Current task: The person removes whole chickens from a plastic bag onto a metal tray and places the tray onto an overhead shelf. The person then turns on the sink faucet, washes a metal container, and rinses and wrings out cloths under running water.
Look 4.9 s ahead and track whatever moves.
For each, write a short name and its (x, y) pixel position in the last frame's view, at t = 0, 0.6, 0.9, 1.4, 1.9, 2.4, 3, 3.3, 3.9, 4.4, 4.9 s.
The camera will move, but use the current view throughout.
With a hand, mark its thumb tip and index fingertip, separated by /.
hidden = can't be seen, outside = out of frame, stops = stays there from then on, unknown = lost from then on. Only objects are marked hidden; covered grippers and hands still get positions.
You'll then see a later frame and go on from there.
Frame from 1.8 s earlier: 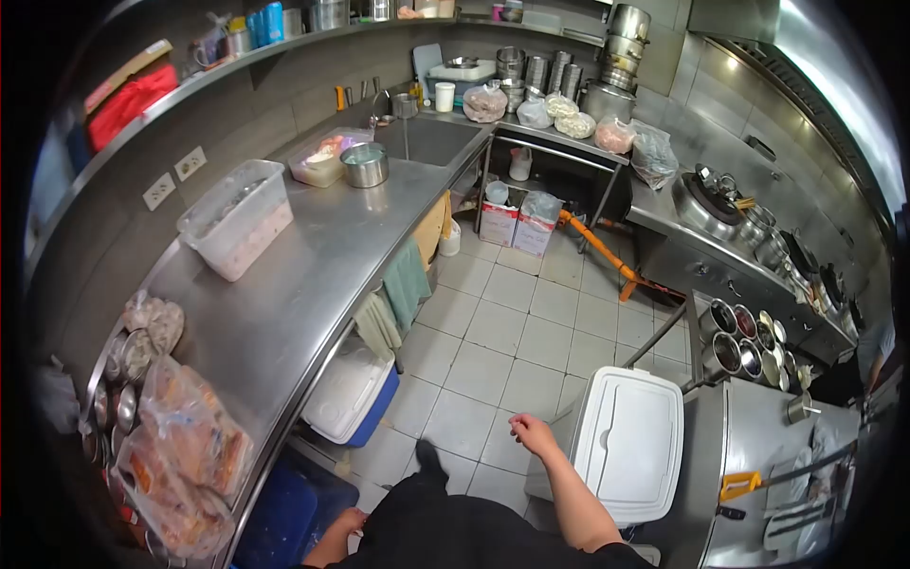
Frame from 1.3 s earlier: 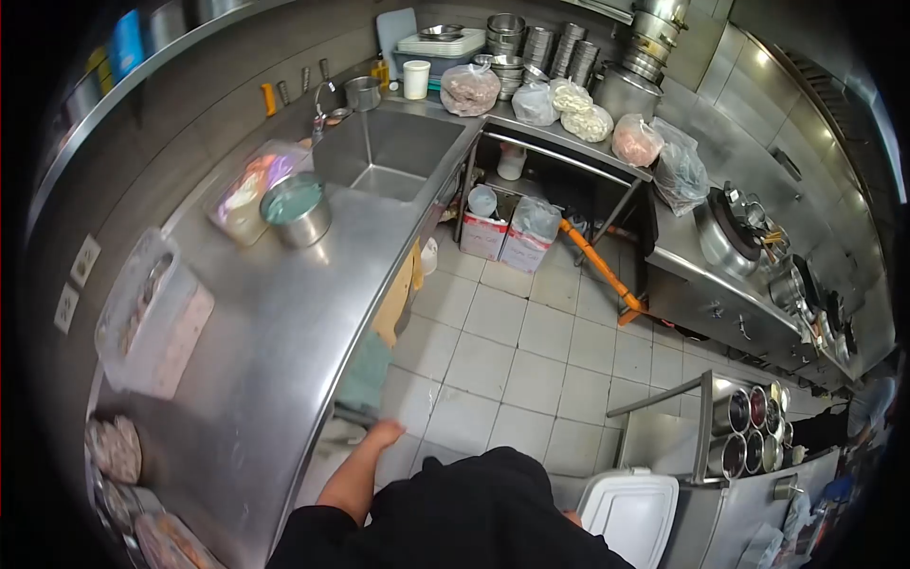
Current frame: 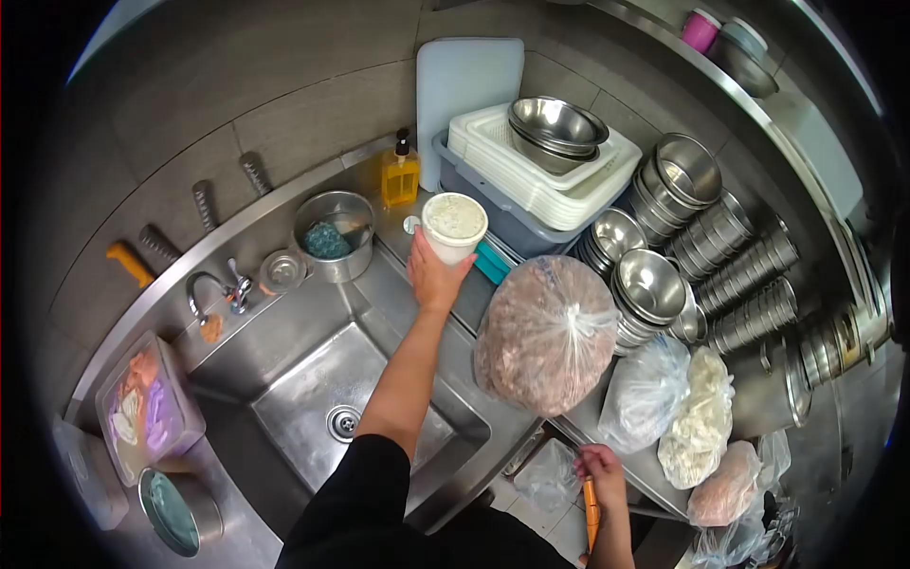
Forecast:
white lidded plastic tub: (454, 228) (407, 190) (407, 190) (407, 190) (407, 190) (407, 190) (407, 190) (407, 190) hidden hidden hidden
gray tub stacked with white baskets and steel bowls: (533, 178) (533, 178) (541, 163) (547, 152) (561, 140) (554, 147) (598, 217) (598, 217) hidden hidden hidden
rectangular metal tray: hidden (482, 225) (487, 234) (526, 222) (527, 185) (491, 161) (361, 459) (301, 541) hidden hidden hidden
left hand: (470, 259)/(414, 226) (454, 219)/(437, 206) (490, 221)/(474, 222) (509, 211)/(490, 211) (497, 145)/(486, 149) (413, 65)/(406, 77) (117, 469)/(129, 474) unknown
right hand: (585, 454)/(580, 450) (589, 240)/(592, 214) (534, 223)/(531, 189) (588, 176)/(571, 153) (614, 158)/(605, 137) (593, 171)/(585, 150) (486, 282)/(492, 248) (393, 416)/(388, 398) outside unknown

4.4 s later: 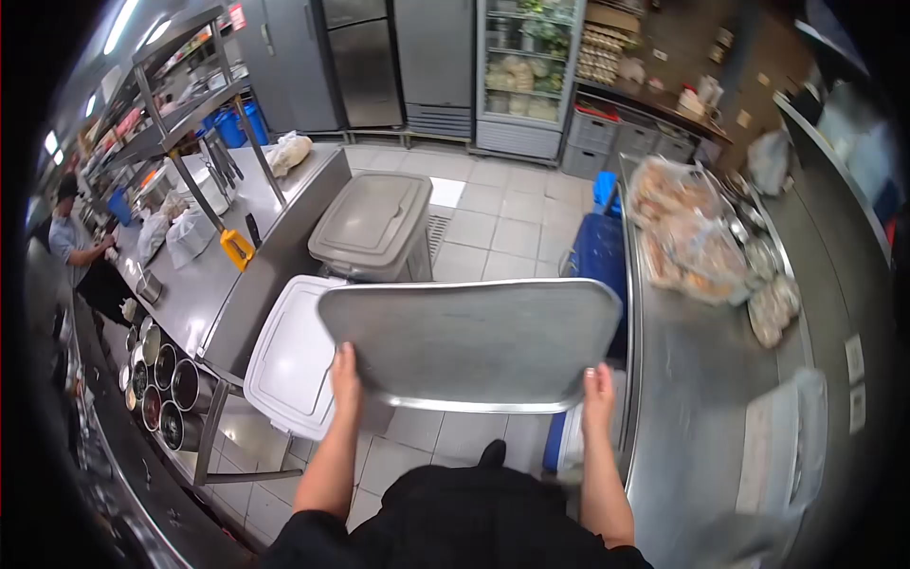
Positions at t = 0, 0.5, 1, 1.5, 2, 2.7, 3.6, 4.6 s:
rectangular metal tray: (469, 344) (426, 225) (426, 143) (383, 145) (339, 140) (277, 156) stops
clear plastic bag: (289, 154) (289, 154) (289, 154) (289, 154) (279, 151) (305, 142) (270, 121) (265, 146)
whole chicken, darker yellow: hidden hidden hidden hidden hidden hidden (276, 130) (269, 157)
left hand: (344, 347)/(355, 344) (343, 260)/(348, 262) (372, 153)/(378, 159) (355, 133)/(347, 136) (286, 130)/(278, 142) (306, 124)/(303, 125) (267, 111)/(267, 110) (268, 142)/(271, 141)
right hand: (589, 373)/(597, 364) (506, 189)/(508, 190) (485, 121)/(481, 122) (422, 103)/(420, 106) (363, 97)/(361, 100) (277, 119)/(275, 125) (255, 125)/(248, 126) (244, 160)/(244, 162)

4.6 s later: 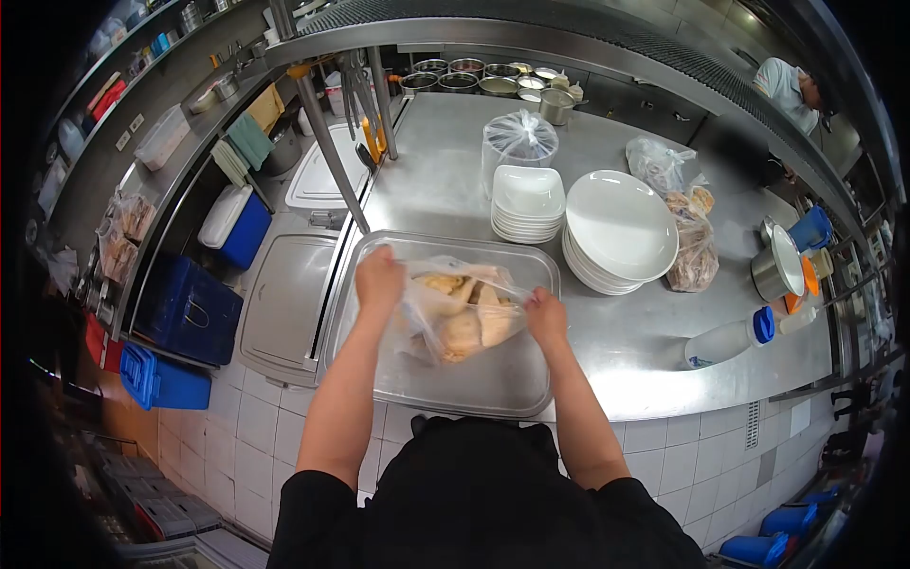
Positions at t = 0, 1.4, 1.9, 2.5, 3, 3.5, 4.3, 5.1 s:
clear plastic bag: (452, 309) (462, 319) (416, 311) (463, 327) (439, 314) (430, 311) (393, 291) (344, 309)
whole chicken, darker yellow: (469, 331) (485, 351) (529, 356) (546, 320) (533, 332) stops
whole chicken, pale yellow: (448, 289) (448, 289) (448, 289) (440, 290) (410, 304) (428, 306) (492, 307) (468, 338)
left hand: (393, 263)/(387, 269) (480, 372)/(449, 345) (520, 407)/(512, 375) (442, 329)/(417, 277) (418, 351)/(377, 300) (410, 352)/(416, 343) (329, 326)/(331, 318) (363, 348)/(362, 342)
right hand: (532, 301)/(533, 301) (518, 332)/(528, 324) (559, 345)/(541, 329) (576, 325)/(561, 302) (547, 342)/(566, 312) (426, 326)/(461, 294) (540, 315)/(496, 294) (442, 375)/(467, 328)

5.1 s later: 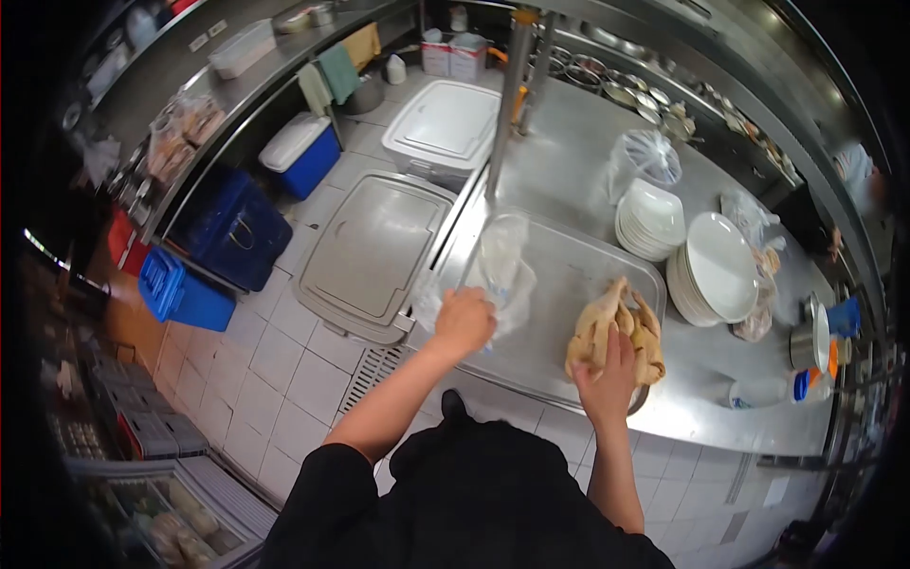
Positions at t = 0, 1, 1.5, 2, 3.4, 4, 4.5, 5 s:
rectangular metal tray: (547, 313) (547, 313) (547, 313) (547, 313) (547, 313) (536, 328) (400, 339) outside
clear plastic bag: (486, 277) (354, 197) (400, 115) (429, 107) hidden hidden hidden hidden
whole chicken, darker yellow: (644, 346) (644, 346) (644, 346) (644, 346) (644, 346) (635, 357) (751, 461) hidden
whole chicken, pale yellow: (599, 334) (601, 335) (601, 335) (601, 335) (601, 335) (582, 347) (596, 444) hidden
white trash can flip lid: (448, 121) (448, 121) (448, 121) (452, 125) hidden (493, 109) stops
left hand: (488, 321)/(486, 314) (349, 192)/(352, 191) (397, 116)/(398, 114) (424, 102)/(426, 102) (449, 282)/(450, 287) (416, 332)/(415, 332) (117, 450)/(107, 382) unknown
right hand: (574, 365)/(613, 327) (426, 250)/(435, 232) (418, 234)/(428, 210) (424, 238)/(429, 227) (651, 381)/(662, 374) (636, 413)/(642, 393) (720, 484)/(737, 437) unknown

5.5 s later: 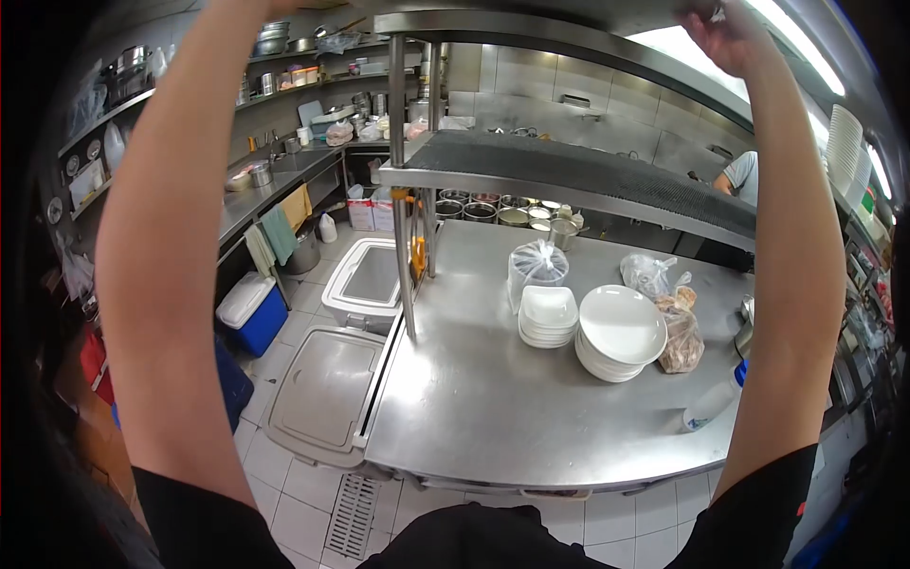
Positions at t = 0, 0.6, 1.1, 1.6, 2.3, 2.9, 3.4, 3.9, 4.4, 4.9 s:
left hand: outside outside (290, 417)/(295, 411) outside (198, 496)/(201, 503) (209, 352)/(208, 358) (255, 230)/(257, 233) (262, 186)/(261, 186) (289, 172)/(283, 170) (296, 164)/(288, 164)
right hand: (701, 15)/(685, 26) (621, 25)/(639, 28) (496, 77)/(501, 51) (293, 473)/(291, 470) (212, 388)/(214, 388) (253, 306)/(256, 309) (305, 258)/(304, 261) (314, 193)/(313, 195) (349, 184)/(349, 186) (291, 144)/(290, 142)

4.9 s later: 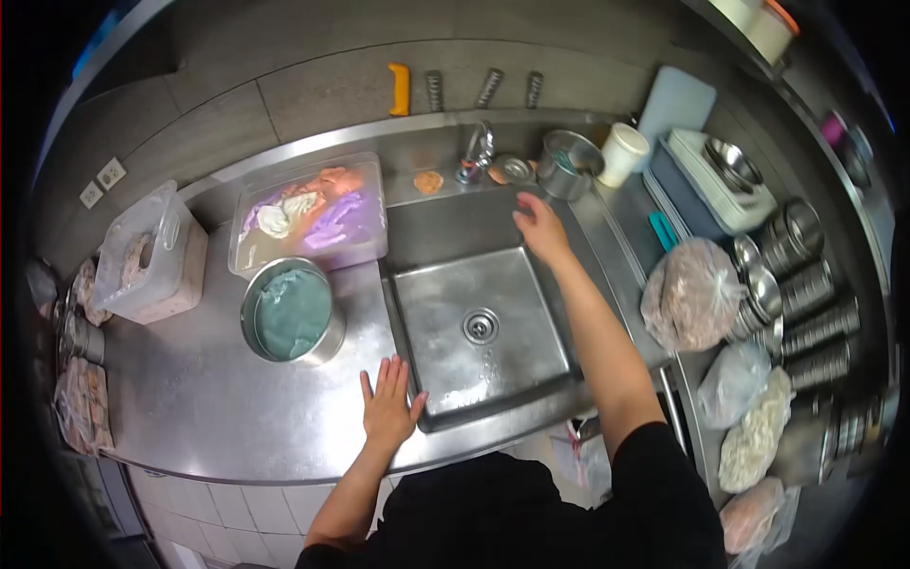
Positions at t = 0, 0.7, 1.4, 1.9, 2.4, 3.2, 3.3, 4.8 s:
round steel pot: (293, 312) (293, 312) (293, 312) (293, 312) (293, 312) (436, 311) (449, 311) (477, 285)
teal cloth: (291, 313) (291, 313) (291, 313) (291, 313) (291, 313) (438, 306) (450, 305) (478, 281)
left hand: (425, 397)/(403, 366) (425, 340)/(415, 322) (490, 178)/(498, 195) (484, 226)/(471, 218) (365, 370)/(366, 368) (390, 322)/(388, 314) (404, 317)/(400, 307) (481, 299)/(477, 299)
right hand: (525, 226)/(529, 207) (496, 184)/(496, 177) (489, 196)/(482, 200) (457, 198)/(463, 205) (487, 161)/(482, 168) (475, 298)/(476, 296) (488, 298)/(489, 294) (519, 220)/(516, 208)

